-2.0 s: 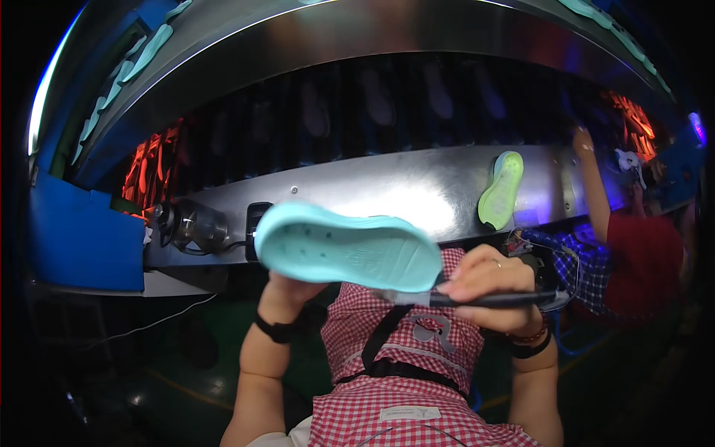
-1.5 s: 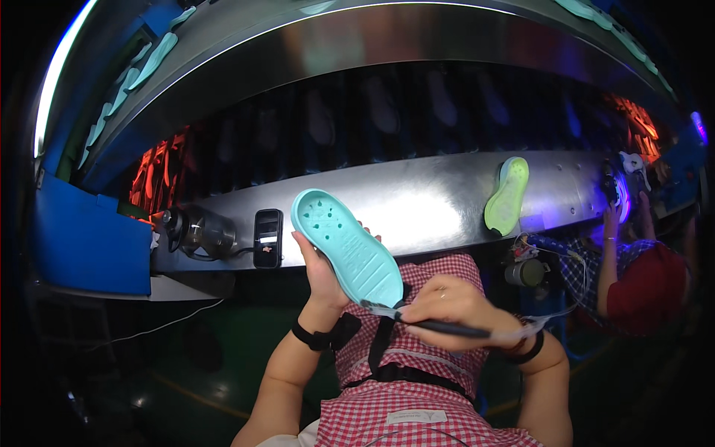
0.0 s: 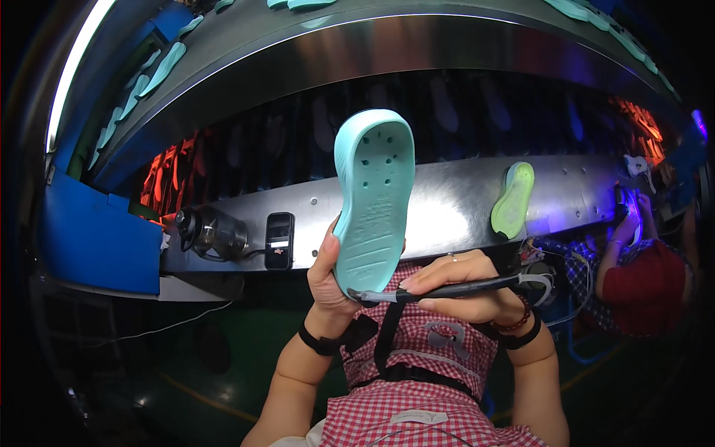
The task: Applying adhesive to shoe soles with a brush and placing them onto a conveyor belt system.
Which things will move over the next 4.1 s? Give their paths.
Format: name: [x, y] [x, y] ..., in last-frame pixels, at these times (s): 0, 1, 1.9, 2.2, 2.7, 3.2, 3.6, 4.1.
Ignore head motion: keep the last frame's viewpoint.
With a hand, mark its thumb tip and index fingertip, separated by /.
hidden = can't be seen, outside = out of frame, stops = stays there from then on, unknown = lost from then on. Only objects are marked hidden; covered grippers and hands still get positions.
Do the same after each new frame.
black-handled glue brush: [436, 291] [469, 297] [489, 222] [470, 216] [478, 232] [491, 231] [504, 229] [527, 220]
turquoise shoe sole: [373, 206] [403, 266] [272, 130] [201, 43] stops
turquoise shoe sole: hidden hidden outside outside outside outside outside [360, 164]
left hand: [318, 232]/[367, 206] [381, 254]/[397, 255] [207, 135]/[270, 107] [160, 34]/[190, 41] [287, 14]/[273, 12] outside [398, 3]/outside [329, 212]/[372, 186]
right hand: [424, 306]/[411, 290] [467, 304]/[450, 297] [503, 230]/[491, 215] [477, 217]/[467, 206] [483, 231]/[475, 225] [498, 232]/[490, 225] [501, 236]/[502, 222] [528, 226]/[531, 213]

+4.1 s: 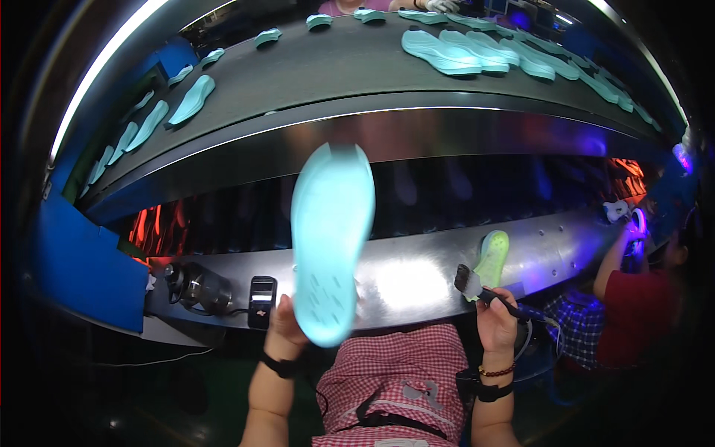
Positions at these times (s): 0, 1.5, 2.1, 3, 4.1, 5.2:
black-handled glue brush: [492, 297] [407, 336] [412, 363] [420, 380] [412, 353] [414, 366]
turquoise shoe sole: [331, 244] [365, 318] [315, 296] [408, 335] [363, 343] [311, 310]
left hand: [297, 298]/[339, 272] [316, 304]/[366, 294] [258, 307]/[314, 271] [368, 337]/[390, 339] [314, 311]/[378, 313] [237, 312]/[304, 275]
right hand: [493, 303]/[496, 290] [398, 338]/[392, 324] [403, 373]/[393, 362] [418, 389]/[402, 381] [398, 362]/[394, 349] [408, 381]/[399, 370]

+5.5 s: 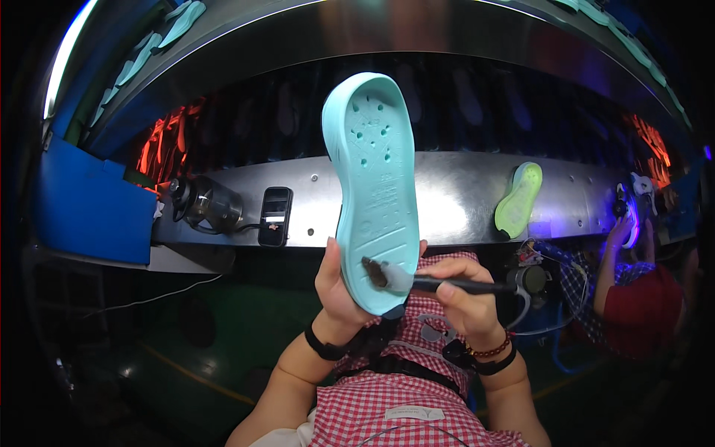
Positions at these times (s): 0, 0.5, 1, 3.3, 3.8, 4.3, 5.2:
black-handled glue brush: [438, 284] [444, 280] [445, 302] [524, 228] [510, 205] [525, 224] [448, 242]
turquoise shoe sole: [373, 194] [384, 181] [428, 220] hidden hidden hidden [205, 4]
left hand: [310, 231]/[379, 201] [317, 219]/[380, 193] [367, 217]/[404, 213] unknown
right hand: [442, 289]/[434, 273] [437, 297]/[430, 280] [438, 324]/[431, 307] [523, 225]/[518, 213] [496, 196]/[494, 189] [503, 222]/[502, 215] [447, 250]/[442, 233]

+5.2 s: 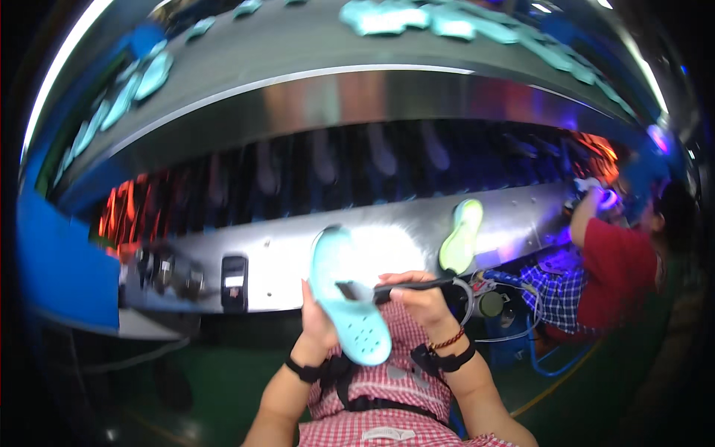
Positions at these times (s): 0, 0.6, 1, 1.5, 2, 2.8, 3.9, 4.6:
black-handled glue brush: [393, 289] [378, 317] [403, 289] [410, 320] [420, 343] [426, 359] [431, 341] [389, 368]
turquoise shoe sole: [349, 296] [350, 296] [363, 310] [317, 286] [292, 281] [388, 287] [342, 307] [310, 299]
left hand: [298, 280]/[348, 270] [308, 284]/[350, 272] [308, 288]/[363, 275] [260, 288]/[321, 256] [227, 298]/[292, 243] [336, 301]/[368, 298] [264, 309]/[310, 304] [263, 288]/[320, 273]
right hand: [394, 297]/[386, 282] [371, 322]/[366, 308] [389, 308]/[382, 292] [396, 335]/[389, 320] [408, 351]/[401, 339] [412, 368]/[398, 357] [425, 356]/[417, 346] [381, 368]/[374, 360]

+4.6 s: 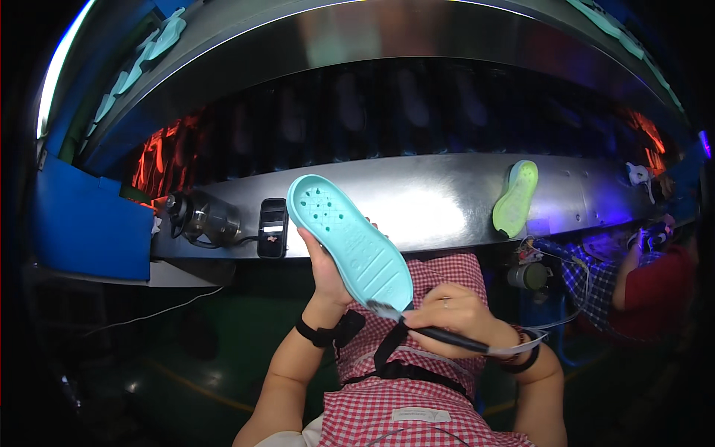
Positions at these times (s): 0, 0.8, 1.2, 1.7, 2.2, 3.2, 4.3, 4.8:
black-handled glue brush: [428, 330] [445, 282] [440, 290] [446, 297] [466, 313] [441, 272] [470, 223] [419, 252]
turquoise shoe sole: [351, 245] [339, 227] [366, 198] [387, 181] [429, 260] [418, 235] [400, 236] [393, 240]
left hand: [301, 230]/[364, 216] [269, 218]/[346, 186] [312, 238]/[374, 208] [325, 226]/[371, 199] [396, 240]/[424, 243] [372, 238]/[401, 233] [364, 242]/[391, 235] [371, 241]/[392, 236]
right hand: [418, 328]/[413, 318] [441, 300]/[433, 284] [427, 305]/[422, 288] [432, 318]/[425, 303] [456, 326]/[442, 318] [436, 285]/[423, 271] [459, 223]/[461, 208] [408, 259]/[417, 229]

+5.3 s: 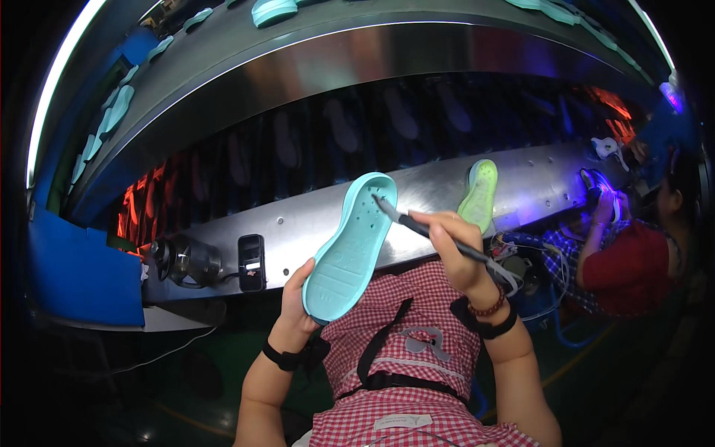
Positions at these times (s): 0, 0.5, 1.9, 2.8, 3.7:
black-handled glue brush: [430, 232] [441, 257] [441, 240] [407, 305] [399, 316]
turquoise shoe sole: [351, 248] [306, 211] [157, 74] stops
turquoise shoe sole: [274, 11] [274, 11] [246, 220] [337, 270] [299, 261]
left hand: [309, 259]/[342, 250] [249, 239]/[293, 224] [220, 248]/[263, 222] [294, 260]/[341, 245] [245, 277]/[295, 231]
right hand: [433, 230]/[419, 216] [479, 253]/[446, 249] [445, 241]/[438, 230] [393, 314]/[382, 302] [391, 327]/[379, 314]

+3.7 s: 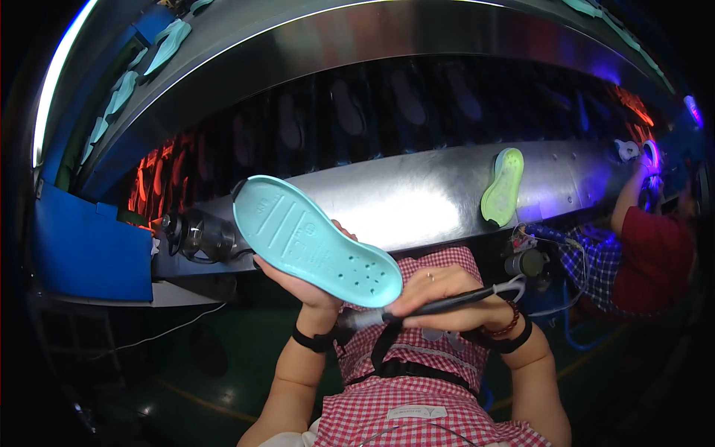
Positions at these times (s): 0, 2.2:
black-handled glue brush: [419, 308] [427, 276]
turquoise shoe sole: [315, 242] [338, 254]
left hand: [257, 258]/[312, 210] [281, 229]/[347, 208]
right hand: [409, 319]/[398, 305] [418, 291]/[410, 272]

